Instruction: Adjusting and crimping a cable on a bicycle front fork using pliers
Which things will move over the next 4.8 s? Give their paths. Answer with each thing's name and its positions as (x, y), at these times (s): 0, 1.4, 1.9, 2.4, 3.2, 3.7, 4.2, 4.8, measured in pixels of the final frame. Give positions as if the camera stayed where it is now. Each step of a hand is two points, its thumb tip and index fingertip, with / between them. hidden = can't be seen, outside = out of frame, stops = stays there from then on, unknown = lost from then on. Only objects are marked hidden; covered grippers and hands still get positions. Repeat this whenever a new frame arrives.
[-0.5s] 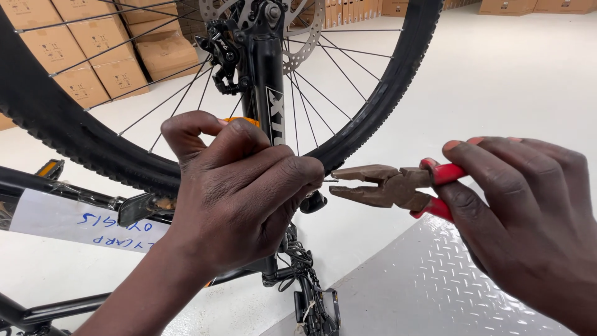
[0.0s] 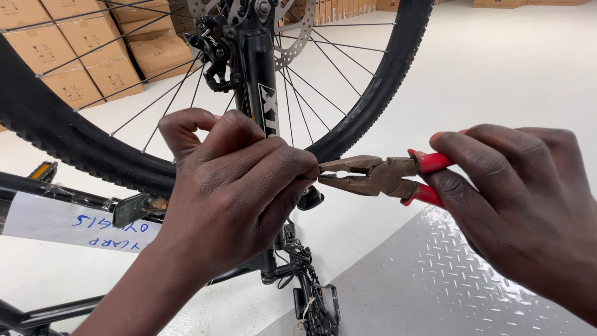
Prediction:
red-handled pliers: (390, 176) (398, 195) (387, 198) (390, 192) (384, 230) (408, 193) (394, 189) (393, 247)
thin metal brake cable: (324, 175) (323, 189) (326, 191) (328, 192) (324, 201) (323, 182) (327, 190) (334, 212)
left hand: (309, 162)/(310, 175) (285, 173)/(305, 197) (290, 165)/(306, 198) (304, 172)/(312, 202) (304, 186)/(303, 205) (272, 169)/(300, 194) (299, 170)/(312, 198) (318, 194)/(308, 220)
right hand: (437, 170)/(435, 168) (440, 224)/(410, 208) (440, 185)/(422, 173) (449, 193)/(431, 183) (437, 260)/(405, 277) (449, 176)/(431, 159) (453, 178)/(429, 170) (466, 275)/(463, 298)

